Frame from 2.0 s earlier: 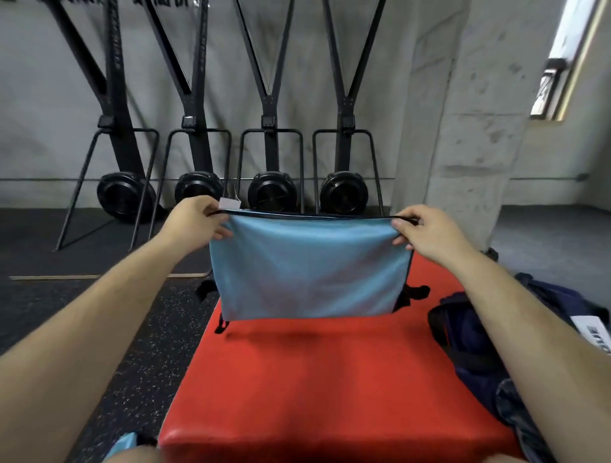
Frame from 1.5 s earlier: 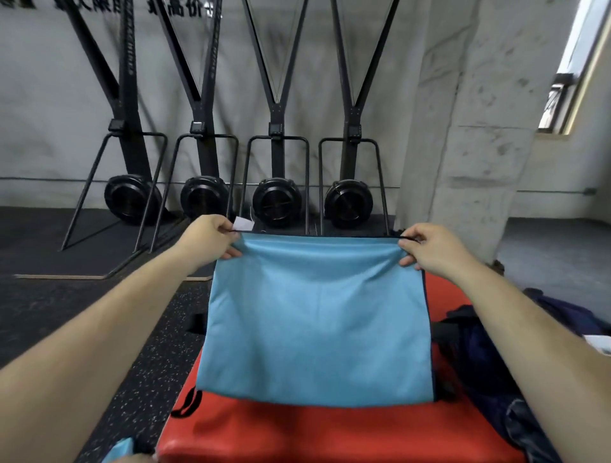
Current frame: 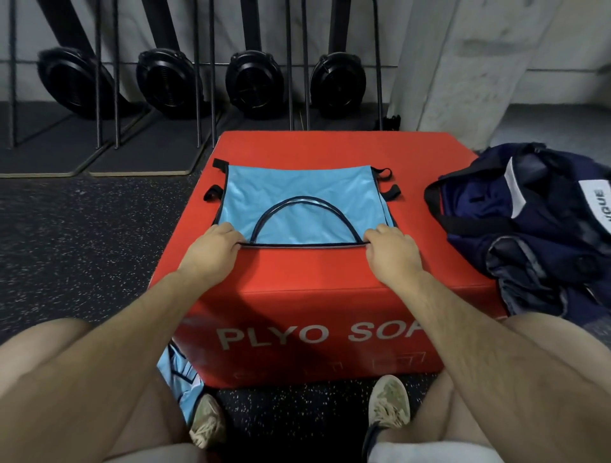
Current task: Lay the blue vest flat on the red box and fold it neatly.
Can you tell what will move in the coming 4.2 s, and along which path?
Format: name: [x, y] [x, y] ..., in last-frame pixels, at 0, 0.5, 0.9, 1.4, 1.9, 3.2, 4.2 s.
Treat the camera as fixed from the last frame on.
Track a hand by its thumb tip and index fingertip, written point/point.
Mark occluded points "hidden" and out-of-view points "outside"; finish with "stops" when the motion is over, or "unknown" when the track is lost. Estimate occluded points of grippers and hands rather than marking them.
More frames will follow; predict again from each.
light blue vest with black trim: [304, 207] [302, 236] [313, 233] [313, 237] [312, 237] [307, 233] [272, 227]
left hand: [235, 246]/[242, 243] [246, 246]/[232, 262] [233, 210]/[234, 212] [243, 200]/[236, 190] [243, 203]/[238, 190] [219, 216]/[203, 221] [190, 178]/[198, 166]
right hand: [373, 242]/[369, 241] [382, 252]/[382, 255] [263, 224]/[262, 213] [243, 222]/[252, 205] [242, 223]/[253, 204] [209, 271]/[205, 263] [181, 227]/[178, 235]

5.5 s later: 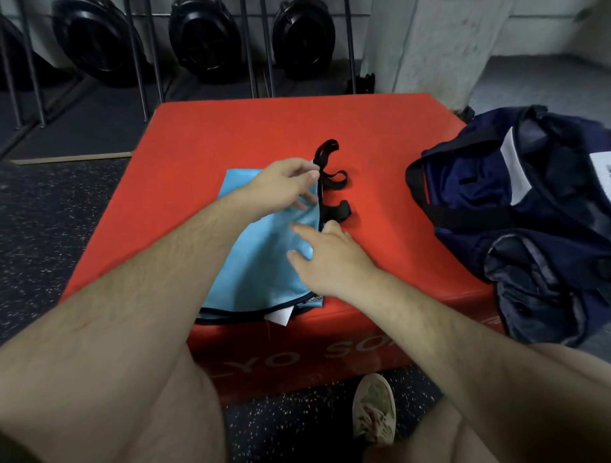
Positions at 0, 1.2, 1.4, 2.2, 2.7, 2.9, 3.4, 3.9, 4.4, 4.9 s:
light blue vest with black trim: [267, 248] [273, 256] [273, 254] [270, 252] [268, 251] [264, 251] [253, 240] [245, 243] stops
left hand: [316, 173]/[320, 174] [255, 188]/[255, 172] [255, 188]/[247, 171] [256, 189]/[254, 172] [262, 197]/[261, 177] [261, 211]/[262, 191] [242, 242]/[239, 216] [263, 340]/[254, 267] [229, 307]/[230, 300] [239, 314]/[234, 283]
right hand: [288, 250]/[292, 219] [271, 184]/[280, 166] [272, 184]/[281, 167] [271, 189]/[278, 172] [274, 203]/[278, 184] [272, 215]/[275, 191] [269, 260]/[270, 226] [266, 328]/[268, 257] [296, 296]/[291, 288] [287, 289]/[290, 280]

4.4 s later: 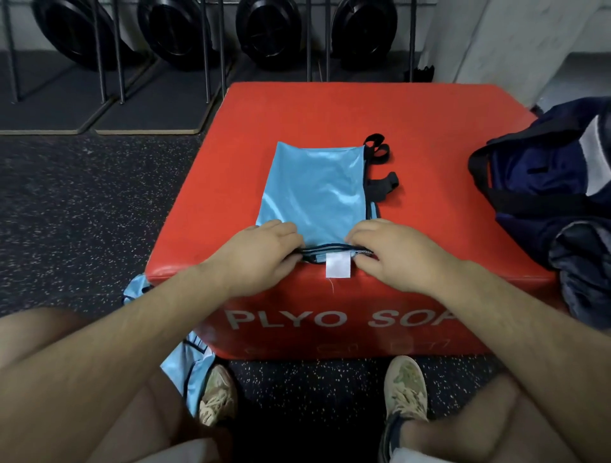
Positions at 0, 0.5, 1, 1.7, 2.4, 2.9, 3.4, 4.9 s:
light blue vest with black trim: [315, 200] [318, 199] [327, 201] [325, 189] [324, 196] [332, 178] [328, 173] [328, 192]
left hand: [299, 255]/[297, 252] [306, 263]/[302, 238] [281, 206]/[274, 211] [286, 156]/[275, 158] [311, 180]/[307, 163] [302, 178]/[296, 166] [333, 215]/[319, 203] [309, 173]/[299, 179]
right hand: [356, 255]/[351, 249] [349, 248]/[352, 241] [374, 214]/[372, 201] [358, 157]/[360, 150] [340, 173]/[351, 157] [327, 203]/[325, 194] [349, 223]/[334, 203] [349, 175]/[354, 180]

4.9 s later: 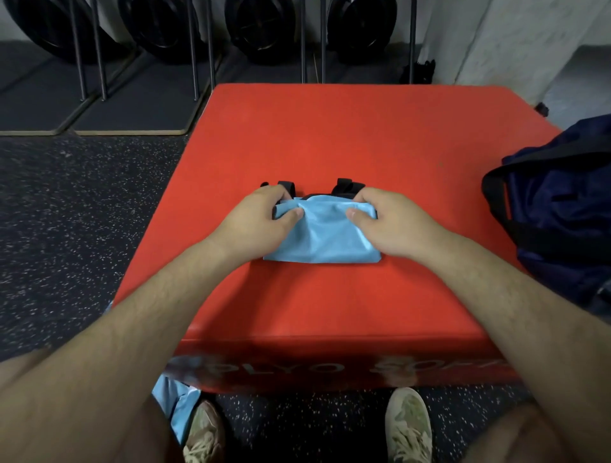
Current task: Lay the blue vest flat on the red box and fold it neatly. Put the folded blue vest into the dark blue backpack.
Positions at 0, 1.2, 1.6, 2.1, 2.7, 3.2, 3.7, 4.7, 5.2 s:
light blue vest with black trim: [323, 229] [319, 225] [317, 220] [319, 217] [318, 203] [333, 151] outside outside outside
dark blue backpack: [561, 210] [561, 210] [561, 210] [561, 210] [561, 210] [561, 210] [561, 210] [584, 257] outside
left hand: [299, 207]/[288, 214] [328, 256]/[310, 191] [317, 244]/[310, 191] [292, 215]/[281, 172] [310, 205]/[286, 175] [316, 175]/[322, 129] [420, 105]/[387, 38] outside outside
right hand: [348, 208]/[353, 214] [323, 242]/[325, 194] [318, 243]/[319, 189] [322, 201]/[330, 191] [311, 203]/[319, 210] [339, 163]/[343, 118] [467, 102]/[502, 3] outside outside

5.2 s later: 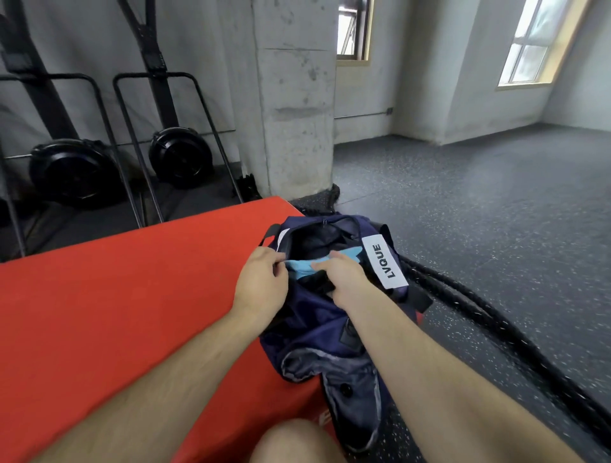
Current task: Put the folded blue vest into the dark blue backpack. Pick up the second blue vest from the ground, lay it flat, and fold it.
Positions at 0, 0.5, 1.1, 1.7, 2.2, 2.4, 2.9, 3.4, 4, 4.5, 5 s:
light blue vest with black trim: [315, 264] [309, 254] stops
dark blue backpack: [334, 301] [325, 299] [320, 297] [281, 297] stops
left hand: [277, 265]/[284, 259] [263, 259]/[265, 249] [258, 270]/[259, 262] outside outside outside outside outside outside unknown
right hand: [309, 267]/[324, 250] [317, 258]/[316, 264] [305, 259]/[311, 260] outside outside outside outside outside outside unknown

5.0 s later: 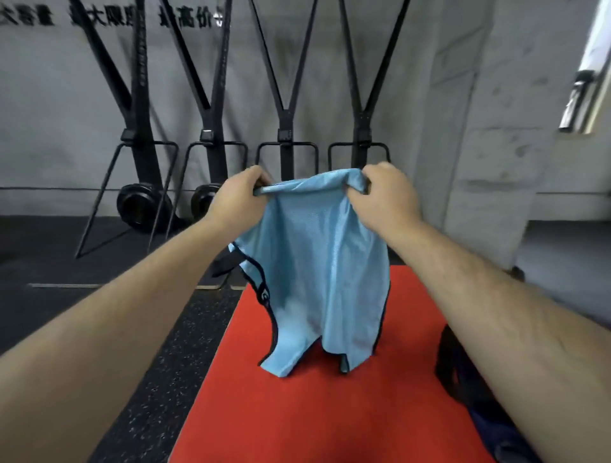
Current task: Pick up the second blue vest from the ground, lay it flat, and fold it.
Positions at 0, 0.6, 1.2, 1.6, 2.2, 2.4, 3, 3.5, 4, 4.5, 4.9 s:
light blue vest with black trim: [317, 267] [355, 377] [350, 368] [342, 361] [343, 347] [344, 350] [335, 386] [334, 382] [341, 385] [337, 384] [332, 377]
left hand: [261, 193]/[269, 189] [330, 352]/[341, 346] [332, 352]/[344, 339] [314, 335]/[320, 328] [287, 309]/[282, 309] [290, 325]/[283, 316] [291, 391]/[289, 389] [305, 359]/[305, 359] [326, 354]/[331, 338] [320, 343]/[323, 345] [313, 337]/[314, 332]
right hand: [353, 183]/[368, 193] [355, 368]/[343, 347] [354, 340]/[350, 347] [352, 339]/[351, 336] [398, 317]/[392, 315] [397, 317]/[393, 317] [396, 405]/[396, 400] [386, 372]/[382, 377] [326, 359]/[331, 346] [320, 349]/[325, 346] [320, 338]/[334, 343]

